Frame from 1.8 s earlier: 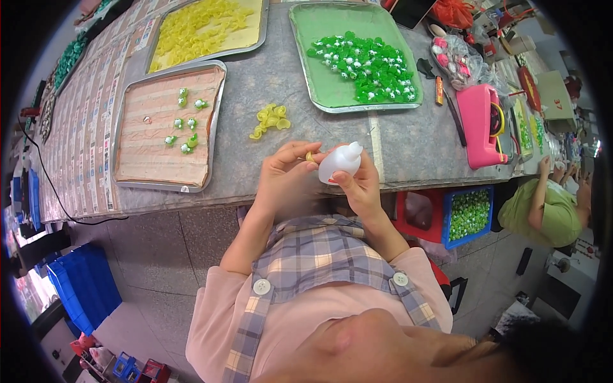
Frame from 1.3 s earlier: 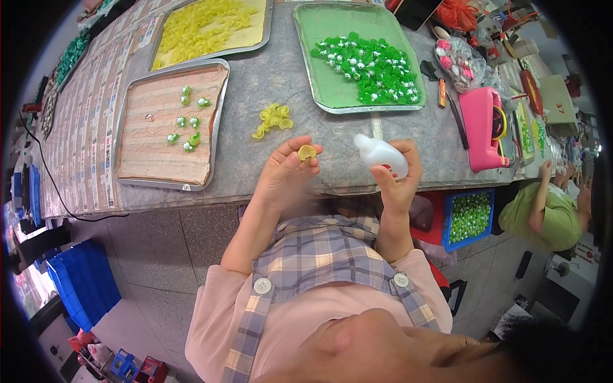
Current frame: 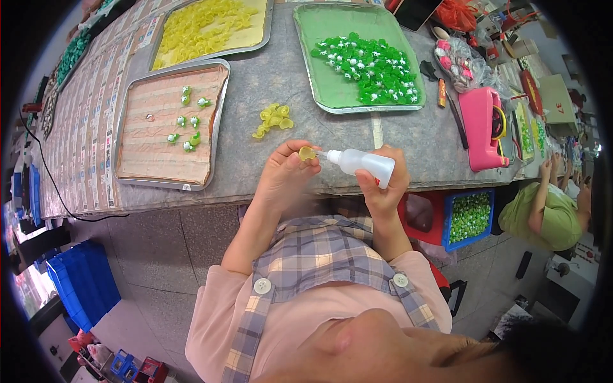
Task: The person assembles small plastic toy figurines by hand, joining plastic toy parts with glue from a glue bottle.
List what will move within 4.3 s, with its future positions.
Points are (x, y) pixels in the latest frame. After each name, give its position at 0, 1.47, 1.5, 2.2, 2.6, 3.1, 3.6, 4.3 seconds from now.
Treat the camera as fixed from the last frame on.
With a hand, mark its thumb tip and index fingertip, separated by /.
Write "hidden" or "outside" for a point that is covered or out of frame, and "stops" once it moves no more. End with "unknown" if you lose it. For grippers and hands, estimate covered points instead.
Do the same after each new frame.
white plastic glue bottle: (362, 165) (372, 165) (382, 162) (430, 127) stops
yellow plastic toy shell: (306, 154) (304, 148) (303, 148) (299, 144) (295, 145) (303, 141) (307, 141) (317, 154)
green and white toy figure: hidden hidden hidden hidden hidden (356, 99) (325, 149) (319, 153)
left hand: (294, 154)/(304, 142) (298, 152)/(300, 137) (297, 151)/(300, 137) (285, 142)/(297, 134) (281, 145)/(290, 135) (290, 142)/(299, 130) (296, 143)/(302, 130) (315, 161)/(314, 143)
right hand: (351, 169)/(371, 157) (363, 166)/(380, 157) (369, 165)/(385, 155) (446, 122)/(466, 120) (366, 88)/(368, 85) (365, 104)/(361, 95) (335, 154)/(333, 144) (327, 161)/(329, 153)

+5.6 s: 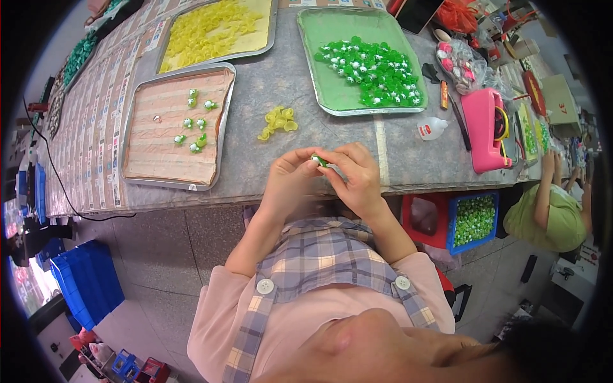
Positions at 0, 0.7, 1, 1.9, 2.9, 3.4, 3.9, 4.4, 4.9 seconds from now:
white plastic glue bottle: (432, 128) (432, 128) (432, 128) (432, 128) (417, 153) (374, 173) (362, 171) (364, 167) (366, 168)
yellow plastic toy shell: (319, 160) (234, 139) (209, 134) stops
green and white toy figure: (319, 160) (234, 139) (209, 134) stops
left hand: (316, 160)/(321, 151) (196, 132)/(194, 125) (200, 128)/(196, 120) (313, 154)/(321, 142) (296, 148)/(310, 136) (293, 151)/(312, 141) (294, 150)/(313, 141) (298, 152)/(310, 143) (297, 152)/(306, 138)
right hand: (326, 167)/(324, 152) (330, 145)/(330, 132) (293, 133)/(297, 124) (330, 167)/(325, 147) (408, 160)/(420, 144) (359, 181)/(383, 163) (349, 176)/(371, 162) (351, 171)/(372, 159) (353, 170)/(373, 160)

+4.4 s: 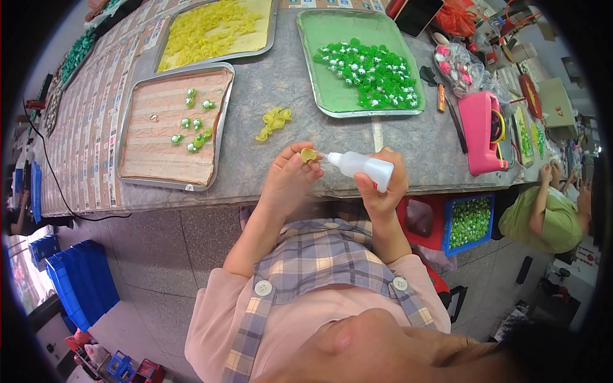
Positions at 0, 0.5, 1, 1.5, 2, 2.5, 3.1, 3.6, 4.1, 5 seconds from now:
white plastic glue bottle: (363, 169) (365, 169) (359, 170) (429, 136) (436, 134) stops
yellow plastic toy shell: (308, 154) (306, 151) (306, 149) (304, 146) (305, 146) (303, 147) (314, 147) (311, 149) (319, 156) (320, 161)
green and white toy figure: hidden hidden hidden hidden hidden hidden (330, 151) (326, 156) (321, 155) (319, 161)
left hand: (297, 153)/(308, 144) (295, 153)/(305, 139) (300, 155)/(305, 137) (296, 151)/(302, 135) (297, 150)/(302, 134) (293, 150)/(299, 134) (304, 151)/(313, 136) (304, 154)/(309, 138) (314, 164)/(316, 144) (313, 161)/(317, 141)
right hand: (350, 172)/(371, 160) (352, 171)/(372, 161) (347, 173)/(366, 162) (425, 137)/(433, 130) (448, 127)/(469, 126) (351, 85)/(350, 79) (330, 155)/(329, 144) (333, 162)/(334, 151) (327, 163)/(331, 156) (323, 166)/(323, 151)

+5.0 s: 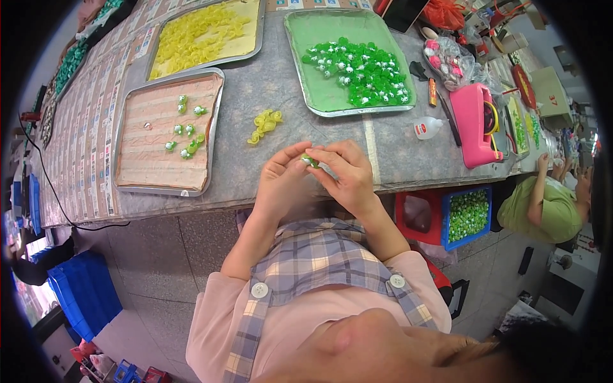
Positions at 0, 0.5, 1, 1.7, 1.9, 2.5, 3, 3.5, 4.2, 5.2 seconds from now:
white plastic glue bottle: (427, 127) (427, 127) (427, 127) (427, 127) (427, 127) (427, 127) (427, 127) (429, 128) (331, 151) (357, 169)
yellow plastic toy shell: (310, 161) (311, 162) (308, 160) (245, 157) (229, 157) (192, 157) stops
green and white toy figure: (309, 161) (311, 162) (308, 160) (245, 157) (229, 157) (192, 157) stops
yellow plastic toy shell: hidden hidden hidden hidden hidden hidden (291, 150) (299, 153) (307, 158) (297, 155)
left hand: (304, 162)/(308, 142) (305, 160)/(310, 145) (299, 159)/(309, 145) (193, 159)/(189, 150) (194, 152)/(188, 141) (311, 167)/(313, 153) (280, 146)/(292, 136) (289, 150)/(301, 139) (304, 158)/(313, 147) (283, 153)/(302, 145)
right hand: (315, 167)/(314, 151) (315, 168)/(314, 153) (314, 170)/(319, 151) (262, 148)/(261, 140) (260, 145)/(260, 139) (322, 159)/(312, 159) (442, 134)/(446, 131) (413, 121)/(424, 114) (320, 161)/(325, 139) (349, 176)/(368, 158)

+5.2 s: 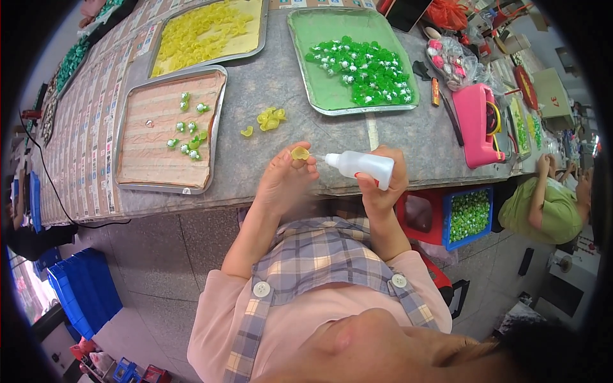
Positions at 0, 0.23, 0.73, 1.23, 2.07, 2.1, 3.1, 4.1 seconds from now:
white plastic glue bottle: (362, 168) (354, 168) (351, 166) (356, 164) (351, 165) (351, 165) (429, 124) (429, 124)
right hand: (353, 174)/(372, 157) (343, 172)/(364, 156) (340, 171)/(360, 157) (345, 169)/(363, 155) (342, 169)/(360, 157) (343, 168)/(360, 156) (374, 94)/(379, 86) (325, 153)/(323, 143)

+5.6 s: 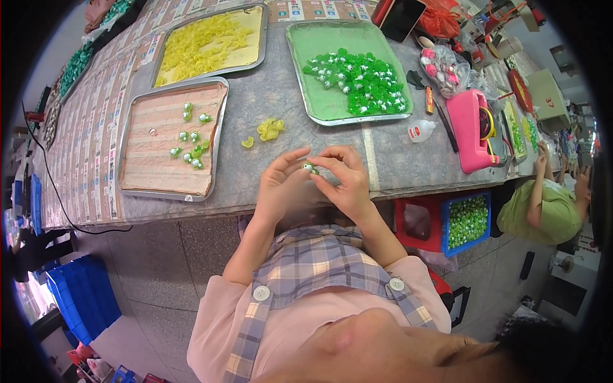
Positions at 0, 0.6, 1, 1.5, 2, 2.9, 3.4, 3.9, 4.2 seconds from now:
yellow plastic toy shell: (311, 169) (312, 169) (313, 169) (312, 172) (311, 174) (315, 178) (315, 176) (208, 141) hidden
green and white toy figure: (310, 169) (311, 169) (314, 169) (312, 172) (311, 174) (315, 178) (315, 176) (209, 140) hidden
left hand: (306, 171)/(306, 149) (307, 169)/(307, 153) (310, 178)/(312, 155) (305, 174)/(310, 158) (306, 176)/(315, 158) (309, 171)/(321, 154) (310, 170)/(321, 152) (208, 144)/(208, 134) (176, 144)/(172, 138)
right hand: (316, 175)/(314, 158) (317, 175)/(316, 161) (318, 177)/(318, 160) (315, 183)/(321, 164) (312, 186)/(318, 165) (312, 183)/(317, 166) (313, 181)/(317, 166) (329, 162)/(333, 147) (374, 142)/(376, 135)

